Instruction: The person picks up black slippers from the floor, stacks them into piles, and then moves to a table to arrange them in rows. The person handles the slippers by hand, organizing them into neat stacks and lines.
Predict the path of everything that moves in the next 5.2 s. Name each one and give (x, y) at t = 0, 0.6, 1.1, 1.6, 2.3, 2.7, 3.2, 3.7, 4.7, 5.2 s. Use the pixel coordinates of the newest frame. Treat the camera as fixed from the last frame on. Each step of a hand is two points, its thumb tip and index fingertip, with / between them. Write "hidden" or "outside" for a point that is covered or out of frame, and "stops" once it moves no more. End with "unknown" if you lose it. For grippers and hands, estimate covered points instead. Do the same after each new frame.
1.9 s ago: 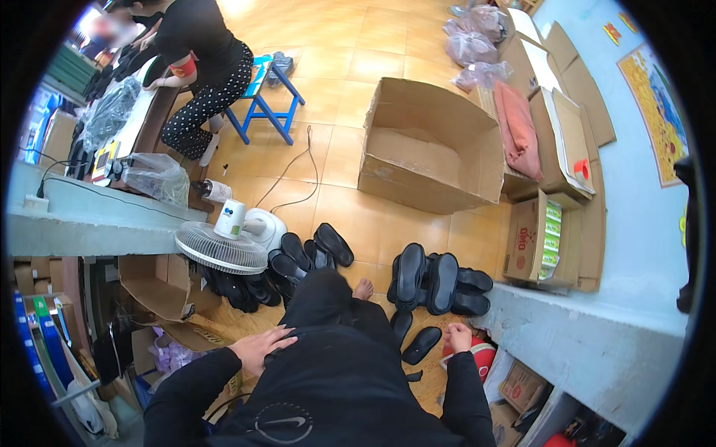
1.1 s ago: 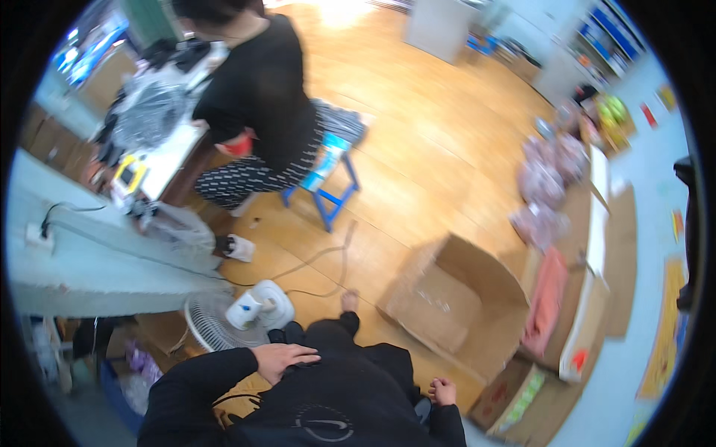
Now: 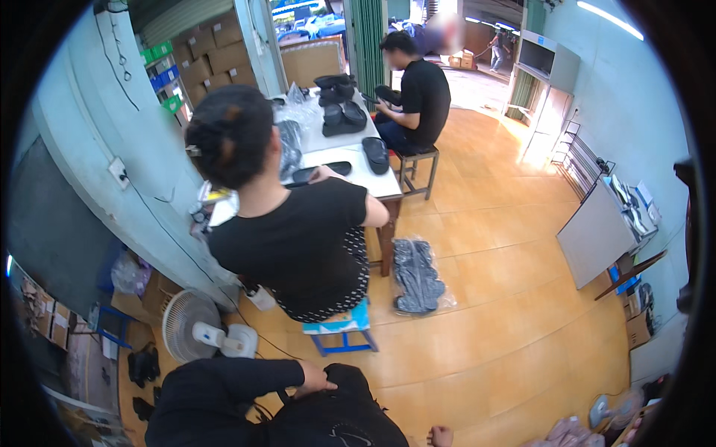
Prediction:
left hand: (295, 392)/(336, 387) (489, 276)/(488, 271) (450, 240)/(440, 246) (462, 180)/(455, 185) (440, 120)/(436, 122) (393, 102)/(390, 106) (387, 107)/(390, 111) (333, 91)/(332, 96) (312, 101)/(313, 105) (311, 95)/(313, 97)
right hand: (432, 426)/(431, 426) (531, 358)/(528, 362) (572, 245)/(570, 250) (535, 192)/(535, 197) (468, 100)/(467, 102) (452, 105)/(454, 108) (377, 75)/(376, 76) (352, 89)/(355, 91) (265, 103)/(266, 104) (251, 120)/(251, 120)

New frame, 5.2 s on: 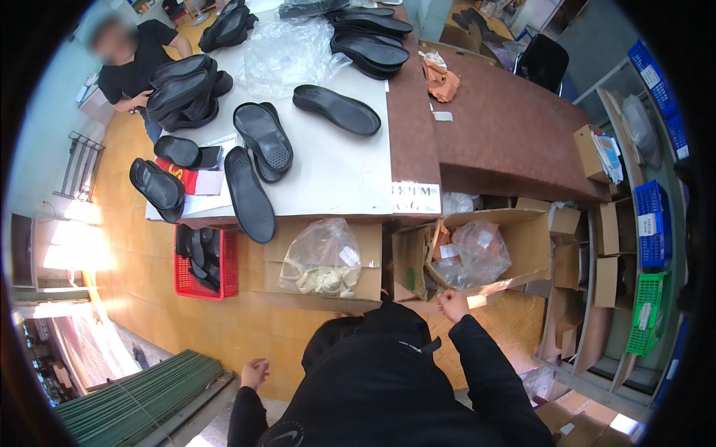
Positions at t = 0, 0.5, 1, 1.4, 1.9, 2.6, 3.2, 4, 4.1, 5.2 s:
left hand: (265, 361)/(265, 361) (286, 374)/(286, 372) (297, 336)/(294, 333) (302, 306)/(296, 305) (257, 254)/(260, 259) (350, 205)/(348, 216) (351, 195)/(348, 213) (350, 195)/(348, 213) (350, 195)/(348, 213) (356, 191)/(353, 211)
right hand: (438, 294)/(439, 301) (432, 301)/(437, 304) (421, 252)/(418, 253) (389, 157)/(388, 164) (385, 157)/(385, 167) (404, 116)/(401, 121) (405, 115)/(405, 116) (405, 114)/(406, 115) (405, 114)/(405, 114) (409, 120)/(406, 107)

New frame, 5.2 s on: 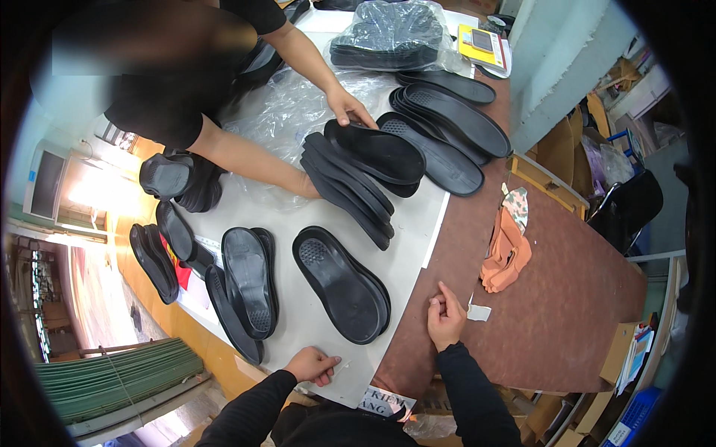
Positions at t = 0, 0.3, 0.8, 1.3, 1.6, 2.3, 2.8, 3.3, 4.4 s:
right hand: (436, 301)/(441, 284) (437, 301)/(440, 288) (435, 301)/(439, 290) (435, 301)/(437, 291) (433, 300)/(437, 292) (434, 298)/(436, 292) (432, 300)/(435, 296) stops

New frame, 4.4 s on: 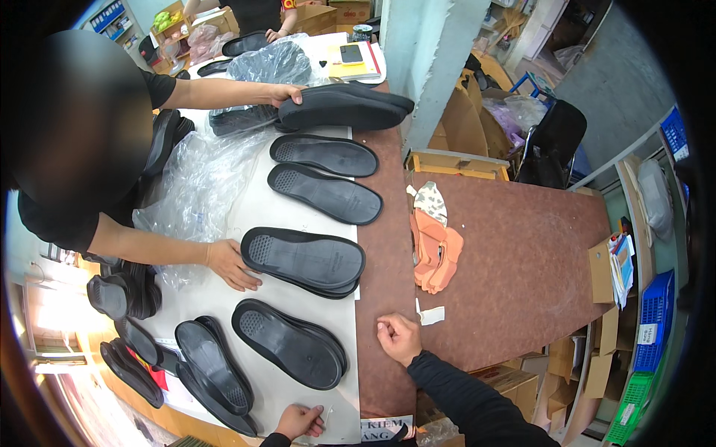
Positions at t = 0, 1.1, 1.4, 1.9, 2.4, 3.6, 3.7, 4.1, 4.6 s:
black slipper sole: (349, 101) (349, 101) (349, 101) (349, 101) (349, 101) (349, 101) (349, 101) (349, 101) (331, 133)
right hand: (381, 325)/(382, 322) (387, 270)/(388, 265) (388, 214)/(395, 211) (387, 219)/(392, 219) (406, 213)/(399, 216) (392, 217)/(394, 212) (395, 216)/(398, 211) (401, 201)/(403, 204) (393, 117)/(396, 128)

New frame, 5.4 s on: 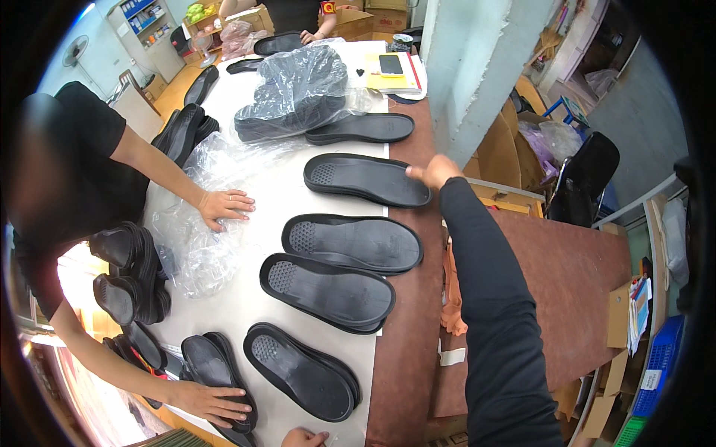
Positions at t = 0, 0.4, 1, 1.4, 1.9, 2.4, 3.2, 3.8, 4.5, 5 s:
black slipper sole: (361, 127) (356, 128) (345, 121) (375, 86) outside (324, 444) outside outside (375, 415) (379, 410)
black slipper sole with small white tags: hidden hidden hidden (387, 108) (372, 333) (311, 353) (316, 346) (315, 360) (319, 367) (325, 366)
left hand: (326, 433)/outside (330, 435)/outside (330, 436)/outside (329, 433)/outside (313, 410)/(360, 399) (328, 402)/(345, 376) (269, 378)/(306, 359) (301, 385)/(304, 369) (275, 369)/(300, 363) (304, 374)/(305, 365)
right hand: (412, 172)/(430, 169) (401, 127)/(408, 132) (405, 111)/(401, 111) (453, 78)/(446, 82) (436, 248)/(417, 250) (372, 378)/(370, 373) (472, 329)/(458, 312) (451, 334)/(440, 324) (419, 362)/(417, 373) (419, 358)/(421, 373)

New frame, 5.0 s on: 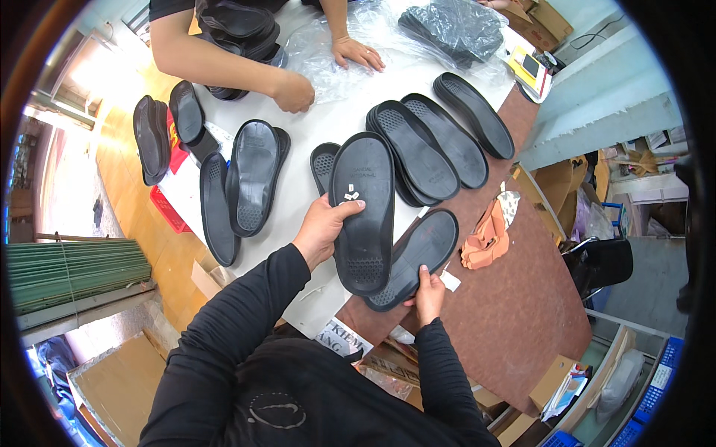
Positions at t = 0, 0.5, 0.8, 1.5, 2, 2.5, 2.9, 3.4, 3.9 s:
black slipper sole with small white tags: (364, 213) (366, 211) (349, 212) (401, 265) (407, 272) stops
left hand: (362, 199)/(360, 196) (362, 201)/(360, 193) (342, 200)/(343, 189) (396, 266)/(399, 230) (316, 303)/(300, 306) (315, 301)/(290, 312) stops
right hand: (425, 265)/(417, 280) (423, 265)/(416, 282) (421, 267)/(415, 281) (394, 292)/(405, 277) (388, 308)/(379, 339) (344, 327)/(348, 342) (344, 325)/(350, 342) (385, 314)/(389, 327) (414, 291)/(419, 301)

